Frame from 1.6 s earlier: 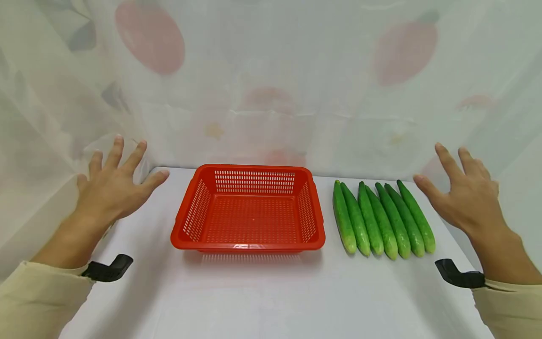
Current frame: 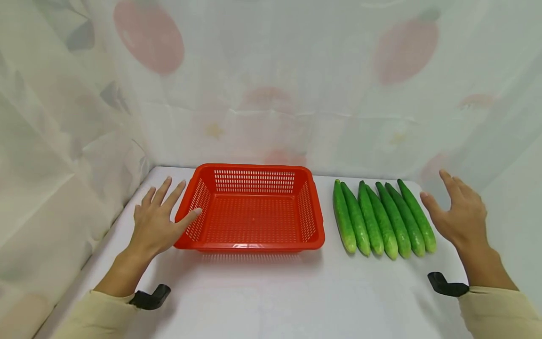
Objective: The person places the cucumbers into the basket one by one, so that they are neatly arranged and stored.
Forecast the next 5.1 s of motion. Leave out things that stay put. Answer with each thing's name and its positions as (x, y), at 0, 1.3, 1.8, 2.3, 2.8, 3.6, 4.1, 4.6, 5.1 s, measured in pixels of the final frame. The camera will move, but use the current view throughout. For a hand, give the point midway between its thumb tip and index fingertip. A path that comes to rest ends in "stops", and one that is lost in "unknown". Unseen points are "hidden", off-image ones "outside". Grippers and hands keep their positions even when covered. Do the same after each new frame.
long green cucumber: (418, 215) (418, 215) (418, 215) (418, 215) (416, 212) (420, 213) (431, 209) (425, 199) (406, 189)
left hand: (183, 196) (195, 220) (191, 222) stops
right hand: (432, 183) (435, 204) (432, 210) (427, 216) (425, 222) (438, 228) (445, 222) (446, 214) (434, 204)

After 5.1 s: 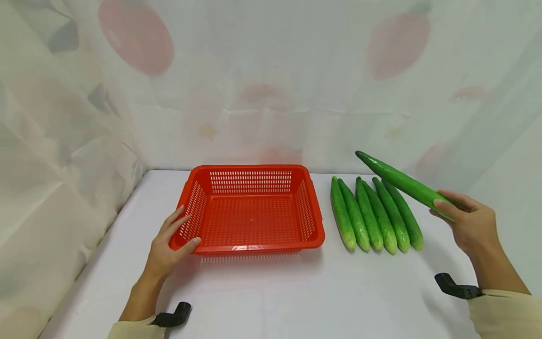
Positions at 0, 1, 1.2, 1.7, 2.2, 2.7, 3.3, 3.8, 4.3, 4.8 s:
long green cucumber: (405, 184) (367, 185) (355, 184) (326, 190) (299, 199) (280, 208) (263, 219) (253, 232) stops
right hand: (432, 198) (398, 192) (387, 190) (354, 192) (326, 198) (305, 206) (283, 215) (267, 224) (260, 228) (261, 230)

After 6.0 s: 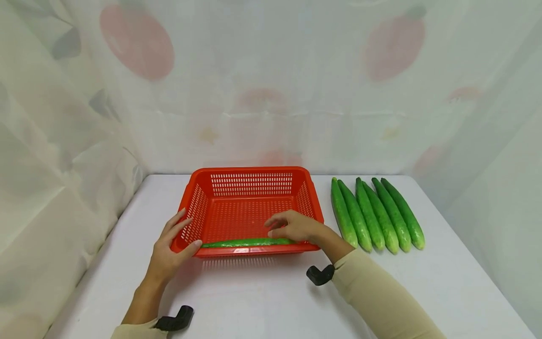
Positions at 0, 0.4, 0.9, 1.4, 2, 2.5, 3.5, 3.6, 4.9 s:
right hand: (260, 232) (262, 223) (284, 207) (328, 200) (379, 190) (413, 187) (424, 198) (425, 199) (411, 217)

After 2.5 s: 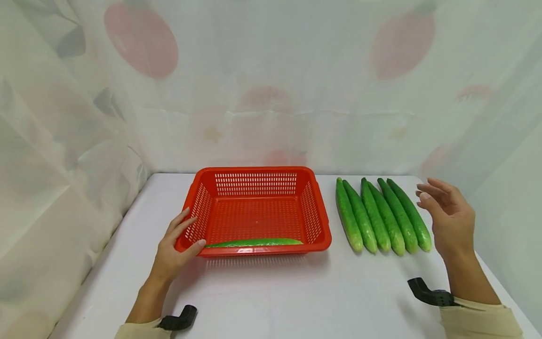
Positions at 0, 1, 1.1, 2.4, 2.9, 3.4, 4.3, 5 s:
dark green cucumber: (412, 214) (412, 214) (412, 214) (412, 214) (411, 212) (413, 212) (420, 201) (401, 190)
right hand: (421, 188) (432, 199) (433, 201) (418, 218) (419, 220) (423, 221) (431, 213) (417, 202)

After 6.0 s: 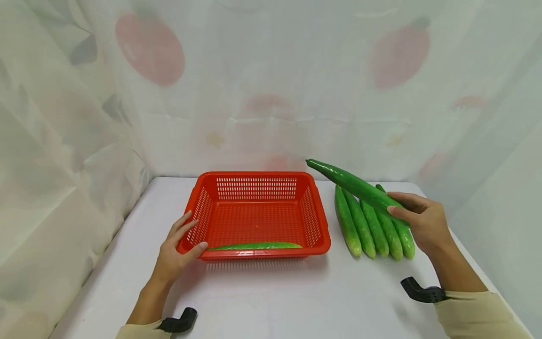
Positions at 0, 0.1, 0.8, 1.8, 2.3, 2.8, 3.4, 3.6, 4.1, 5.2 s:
dark green cucumber: (361, 188) (356, 188) (321, 193) (278, 207) (259, 217) (255, 227) (254, 232) stops
right hand: (383, 202) (379, 202) (345, 203) (301, 209) (279, 216) (271, 223) (266, 227) stops

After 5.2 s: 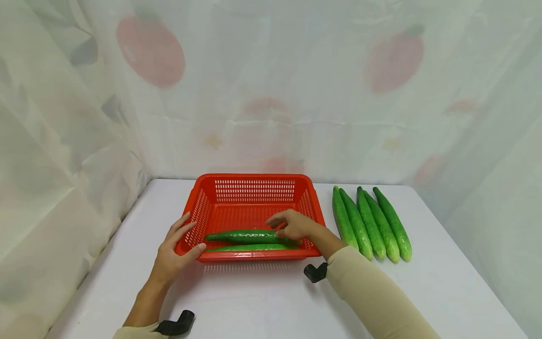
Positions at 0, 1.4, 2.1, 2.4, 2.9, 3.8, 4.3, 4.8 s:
right hand: (264, 231) (318, 207) (366, 202) (390, 200) (405, 203) (408, 217) (400, 228) (401, 231)

